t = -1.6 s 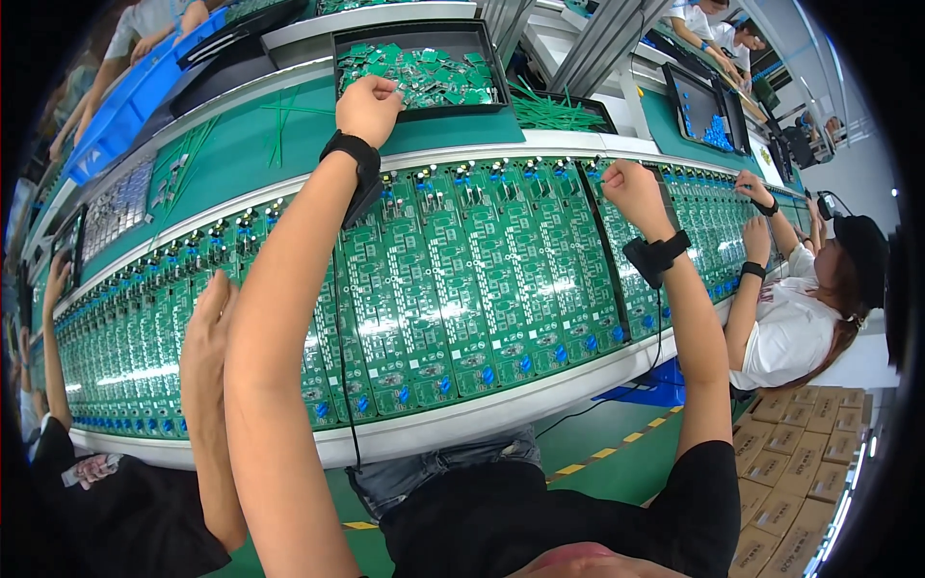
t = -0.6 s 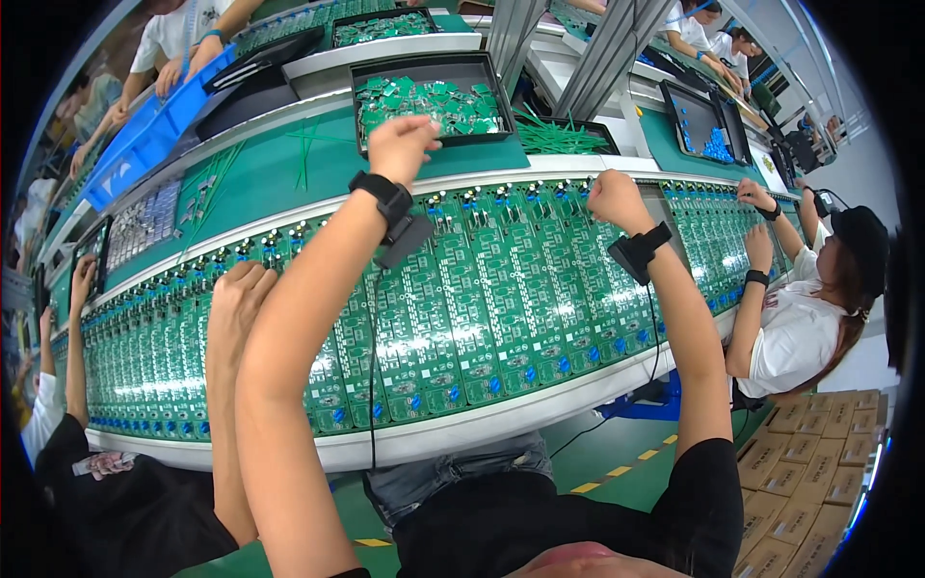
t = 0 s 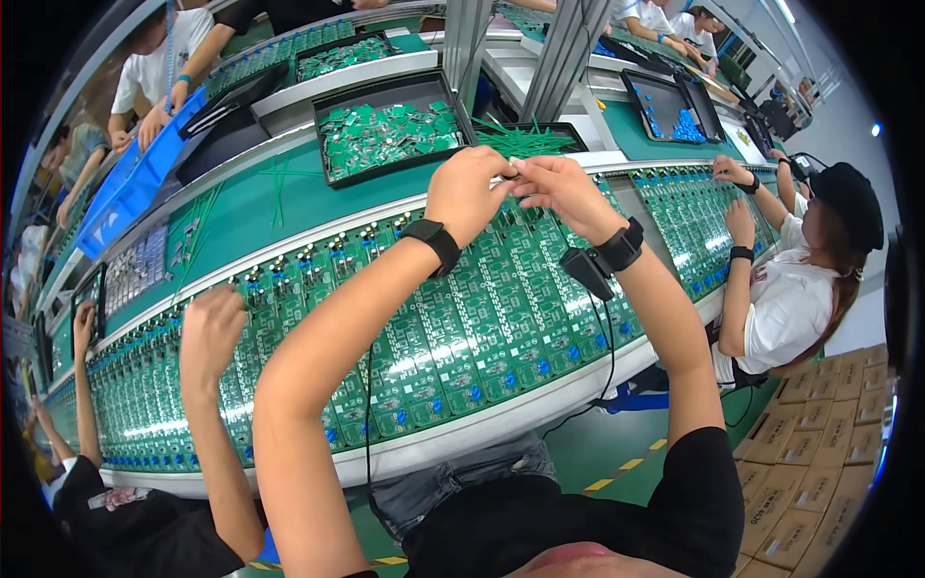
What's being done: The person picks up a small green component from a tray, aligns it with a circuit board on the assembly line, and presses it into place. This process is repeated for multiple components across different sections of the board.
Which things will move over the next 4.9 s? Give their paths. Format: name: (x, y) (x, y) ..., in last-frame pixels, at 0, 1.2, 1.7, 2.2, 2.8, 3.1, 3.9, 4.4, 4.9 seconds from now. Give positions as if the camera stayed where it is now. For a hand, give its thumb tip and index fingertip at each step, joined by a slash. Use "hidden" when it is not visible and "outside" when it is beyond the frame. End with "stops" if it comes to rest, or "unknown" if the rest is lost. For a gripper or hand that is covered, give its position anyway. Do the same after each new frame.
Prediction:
small green component: (513, 171) (594, 189) hidden hidden hidden hidden hidden hidden hidden
small green component: hidden (386, 142) (395, 128) (519, 154) (587, 198) (580, 200) (579, 194) (563, 175) hidden
small green component: hidden hidden hidden hidden hidden hidden (375, 130) (434, 134) (513, 151)
left hand: (509, 180)/(507, 170) (390, 152)/(384, 147) (399, 123)/(398, 119) (508, 156)/(507, 150) (382, 146)/(375, 141) (389, 153)/(383, 147) (375, 125)/(370, 128) (426, 125)/(428, 130) (512, 161)/(504, 161)
right hand: (523, 161)/(516, 174) (596, 201)/(596, 194) (590, 195)/(593, 192) (532, 152)/(517, 162) (590, 205)/(588, 190) (585, 210)/(583, 196) (586, 201)/(583, 190) (566, 185)/(566, 170) (524, 150)/(515, 148)

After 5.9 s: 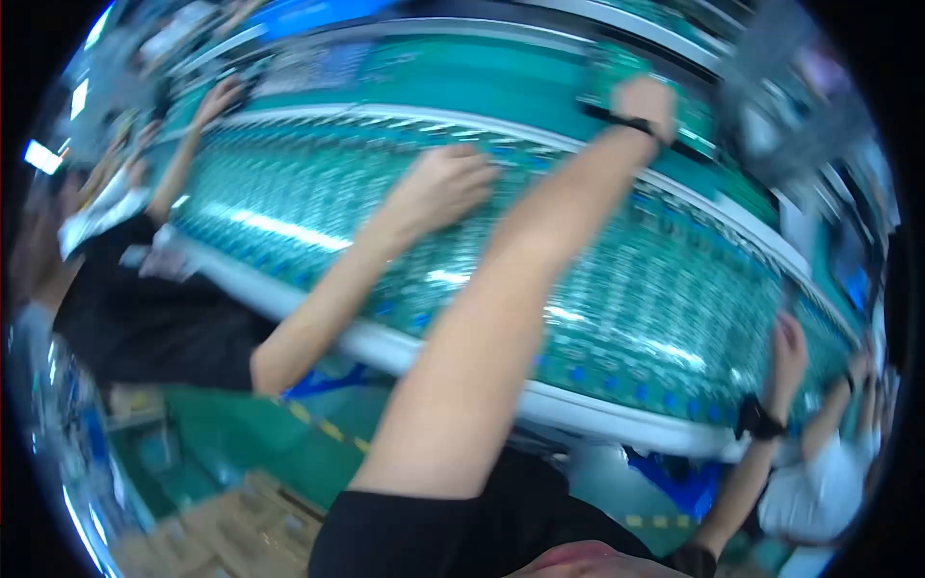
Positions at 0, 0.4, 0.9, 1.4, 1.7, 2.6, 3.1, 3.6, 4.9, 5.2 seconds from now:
small green component: (773, 275) (783, 306) (781, 289) (777, 279) (783, 278) hidden hidden hidden hidden hidden
small green component: hidden (672, 79) (781, 209) (742, 324) (690, 322) (680, 337) (797, 307) (791, 295) (780, 286) (779, 287)
left hand: (663, 109)/(661, 105) (674, 78)/(673, 74) (802, 222)/(803, 185) (742, 344)/(754, 304) (683, 325)/(691, 302) (665, 336)/(669, 331) (715, 523)/(723, 507) (701, 514)/(711, 494) (683, 397)/(685, 394) (683, 395)/(684, 393)
right hand: (781, 327)/(783, 312) (779, 316)/(787, 300) (778, 299)/(784, 284) (778, 289)/(780, 272) (779, 288)/(786, 268) (689, 348)/(698, 332) (792, 321)/(802, 305) (791, 306)/(802, 288) (782, 298)/(786, 282) (782, 299)/(787, 283)

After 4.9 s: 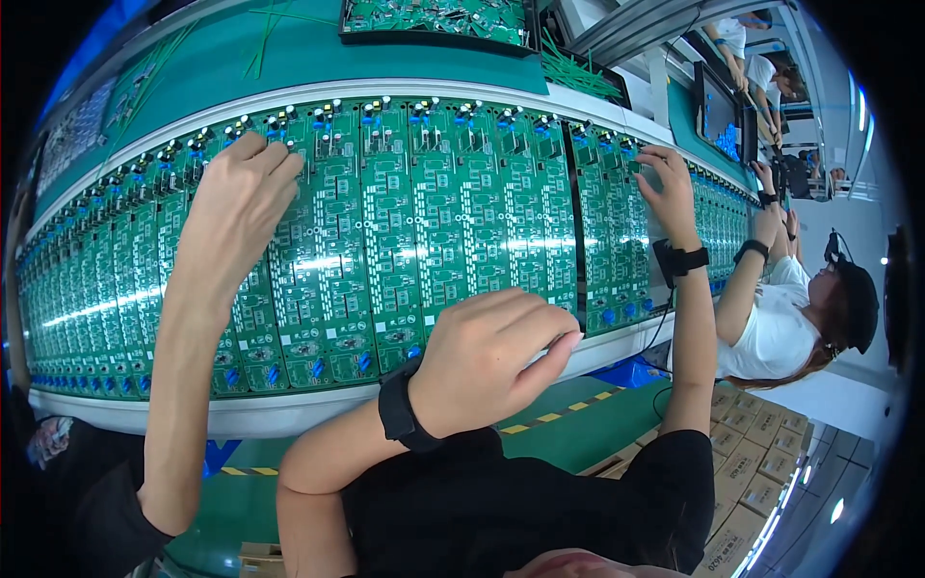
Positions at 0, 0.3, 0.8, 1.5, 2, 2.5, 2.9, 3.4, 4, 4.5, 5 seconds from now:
large green circuit board panel: (714, 231) (714, 231) (714, 231) (714, 231) (714, 231) (695, 224) (688, 223) (683, 233) (675, 241) (709, 243) (709, 243)
left hand: (564, 335)/(565, 332) (563, 332)/(562, 330) (566, 324)/(561, 321) (557, 304)/(552, 299) (555, 295)/(550, 296) (546, 290)/(541, 291) (551, 291)/(547, 292) (563, 289)/(558, 290) (575, 299)/(572, 299) (572, 303)/(569, 301) (555, 110)/(552, 126)
right hand: (642, 176)/(643, 159) (641, 177)/(644, 160) (641, 175)/(639, 156) (638, 216)/(639, 238) (668, 210)/(673, 223) (689, 243)/(702, 263) (684, 243)/(699, 261) (674, 246)/(687, 265) (680, 236)/(691, 257) (509, 31)/(521, 25) (504, 8)/(510, 7)

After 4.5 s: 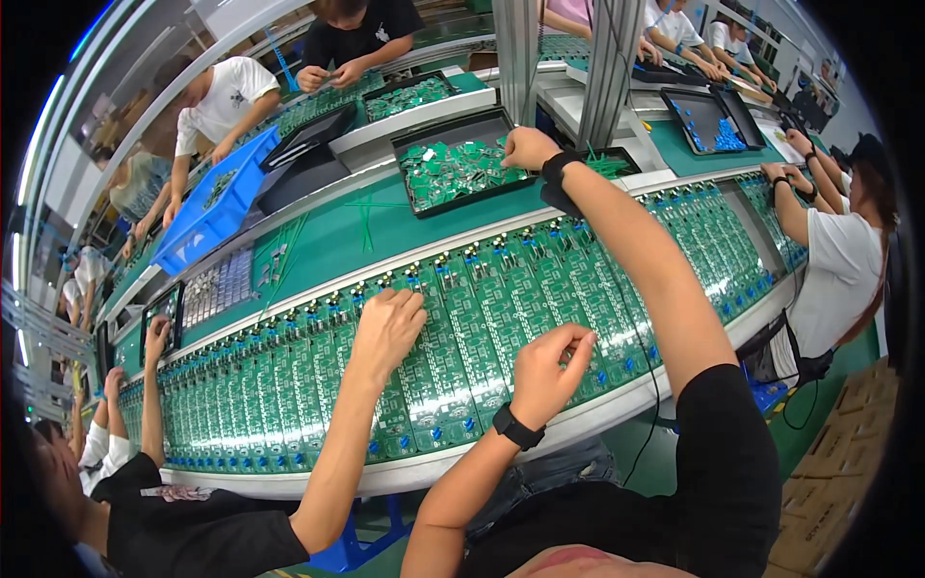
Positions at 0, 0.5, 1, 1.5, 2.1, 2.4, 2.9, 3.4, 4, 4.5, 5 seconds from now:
small green component: hidden (494, 146) (546, 179) (597, 223) (654, 210) (649, 206) stops
small green component: hidden hidden (539, 193) (580, 232) (590, 312) (573, 313) (578, 317) (582, 321) (585, 321) (587, 322) hidden
left hand: (587, 338)/(589, 339) (520, 223)/(527, 232) (533, 185)/(529, 183) (577, 230)/(578, 225) (589, 314)/(594, 305) (571, 314)/(575, 306) (573, 317)/(578, 310) (578, 320)/(584, 314) stops
right hand: (503, 166)/(509, 156) (492, 150)/(497, 146) (551, 175)/(544, 179) (606, 218)/(593, 217) (658, 217)/(658, 209) stops

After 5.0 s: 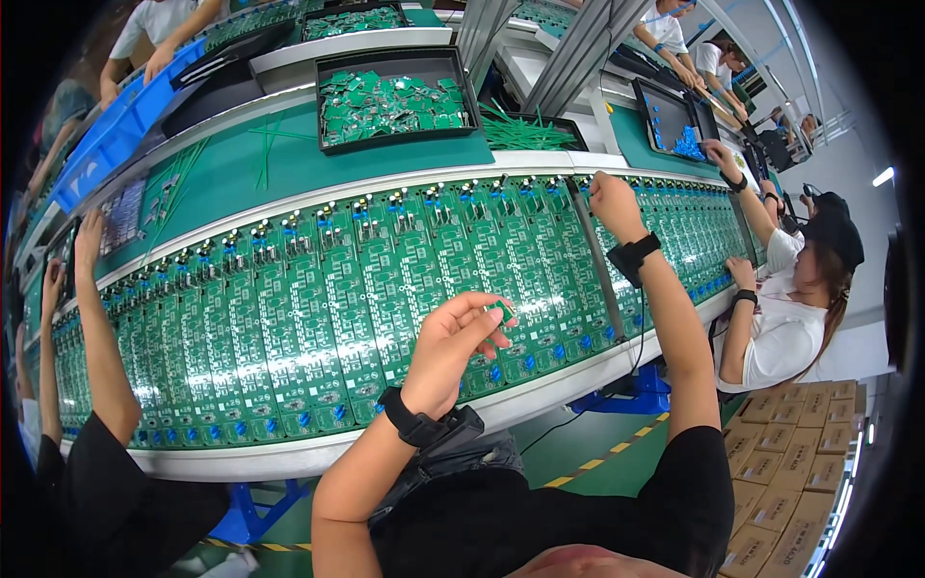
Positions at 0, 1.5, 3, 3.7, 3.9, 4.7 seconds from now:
small green component: hidden (501, 298) (587, 194) hidden hidden hidden
small green component: hidden hidden (504, 301) (510, 287) (570, 220) (600, 192)
right hand: (597, 196)/(597, 190) (509, 284)/(500, 270) (594, 195)/(593, 190) (516, 296)/(507, 287) (574, 226)/(568, 220) (602, 196)/(604, 193)

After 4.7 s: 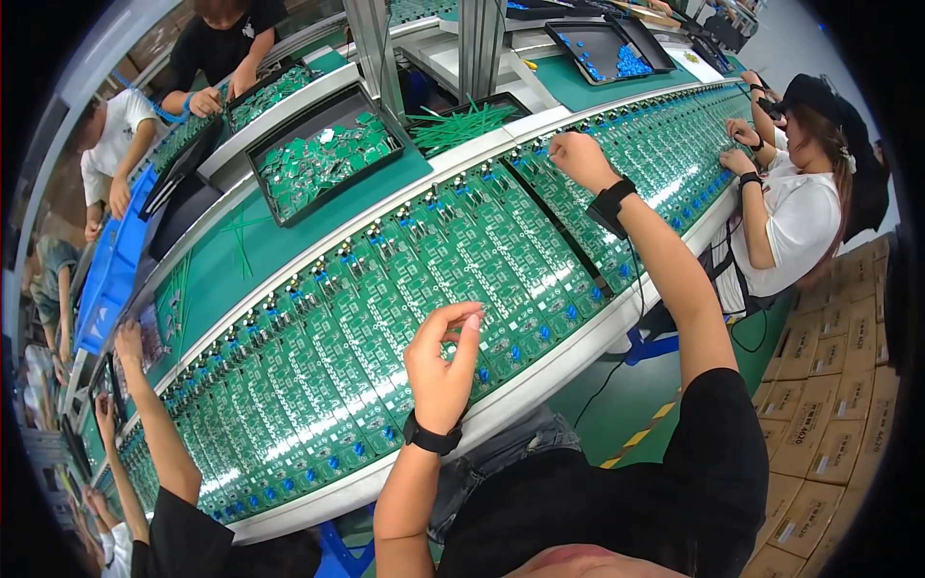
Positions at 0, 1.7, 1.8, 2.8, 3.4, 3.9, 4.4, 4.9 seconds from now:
small green component: hidden (409, 116) (419, 116) (556, 149) (546, 141) hidden hidden hidden
small green component: hidden hidden hidden hidden hidden hidden (389, 125) (449, 244)
left hand: (472, 319)/(475, 308) (517, 319)/(528, 318) (516, 319)/(527, 319) (488, 325)/(504, 328) (483, 321)/(499, 324) (475, 325)/(488, 327) (356, 225)/(372, 223) (437, 257)/(432, 238)
right hand: (555, 157)/(556, 152) (409, 114)/(409, 107) (425, 113)/(425, 107) (567, 160)/(560, 146) (562, 155)/(553, 144) (394, 142)/(401, 132) (391, 120)/(388, 116) (455, 233)/(443, 227)

